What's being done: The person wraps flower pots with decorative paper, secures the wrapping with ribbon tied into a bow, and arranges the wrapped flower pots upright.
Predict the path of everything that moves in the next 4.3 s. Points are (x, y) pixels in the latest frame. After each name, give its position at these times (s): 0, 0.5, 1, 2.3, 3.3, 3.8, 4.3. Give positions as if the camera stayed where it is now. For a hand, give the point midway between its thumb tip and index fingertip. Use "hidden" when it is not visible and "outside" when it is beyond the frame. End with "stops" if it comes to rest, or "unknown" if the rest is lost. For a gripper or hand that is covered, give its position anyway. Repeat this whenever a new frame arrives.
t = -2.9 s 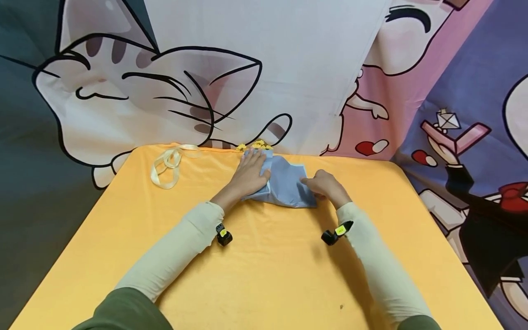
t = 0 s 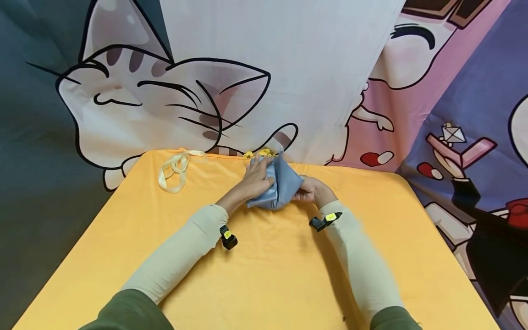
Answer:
yellow flower pot wrapped in blue paper: (277, 183) (273, 183) (270, 182) (264, 189) (264, 180) (267, 180) (262, 180)
left hand: (272, 167) (270, 178) (268, 168) (278, 183) (278, 174) (267, 165) (257, 187)

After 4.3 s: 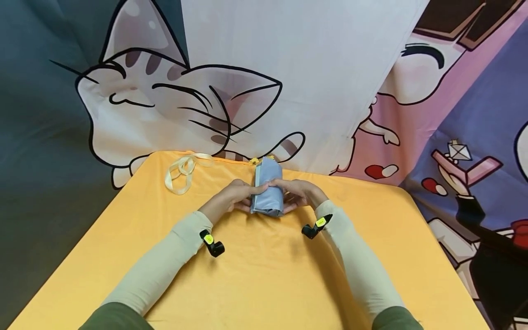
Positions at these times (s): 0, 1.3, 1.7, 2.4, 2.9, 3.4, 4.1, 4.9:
cream ribbon: (181, 171) (179, 167) (191, 165) (209, 171) (211, 171) (206, 172) (196, 167) (196, 165)
left hand: (263, 193) (195, 172) (190, 172) (211, 152) (203, 162) (185, 172) (168, 135) (178, 125)

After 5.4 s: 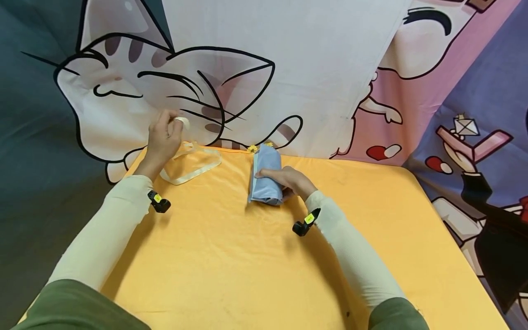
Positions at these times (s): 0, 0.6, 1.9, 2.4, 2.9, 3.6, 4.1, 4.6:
cream ribbon: (189, 159) (188, 160) (186, 157) (187, 161) (192, 164) (196, 161) (200, 158) (200, 158)
left hand: (177, 118) (163, 155) (153, 140) (182, 146) (202, 158) unknown

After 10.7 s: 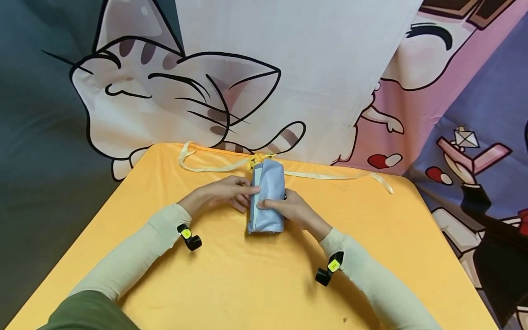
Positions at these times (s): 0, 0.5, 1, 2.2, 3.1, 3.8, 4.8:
cream ribbon: (287, 173) (287, 173) (241, 168) (242, 161) (288, 171) stops
left hand: (256, 192) (257, 194) (242, 168) (237, 165) (239, 191) (257, 198) (261, 196)
right hand: (263, 200) (263, 199) (262, 200) (265, 202) (264, 200) (261, 199) (294, 182)

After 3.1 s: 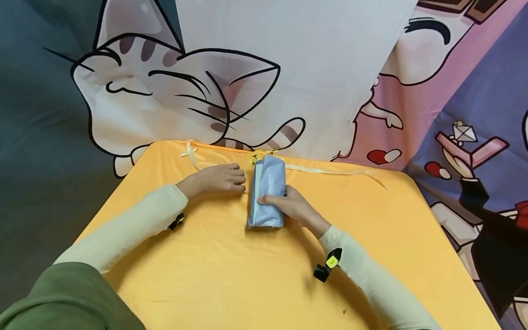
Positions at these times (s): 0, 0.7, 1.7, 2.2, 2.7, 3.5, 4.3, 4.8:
cream ribbon: (288, 167) (288, 169) (288, 169) (289, 170) (290, 180) (291, 193) (322, 197) (237, 181)
left hand: (239, 187) (257, 194) (261, 192) (261, 193) (261, 196) (263, 193) (262, 193) (203, 161)
right hand: (264, 196) (262, 195) (294, 178) (317, 178) (327, 195) (333, 182) (260, 197) (261, 197)

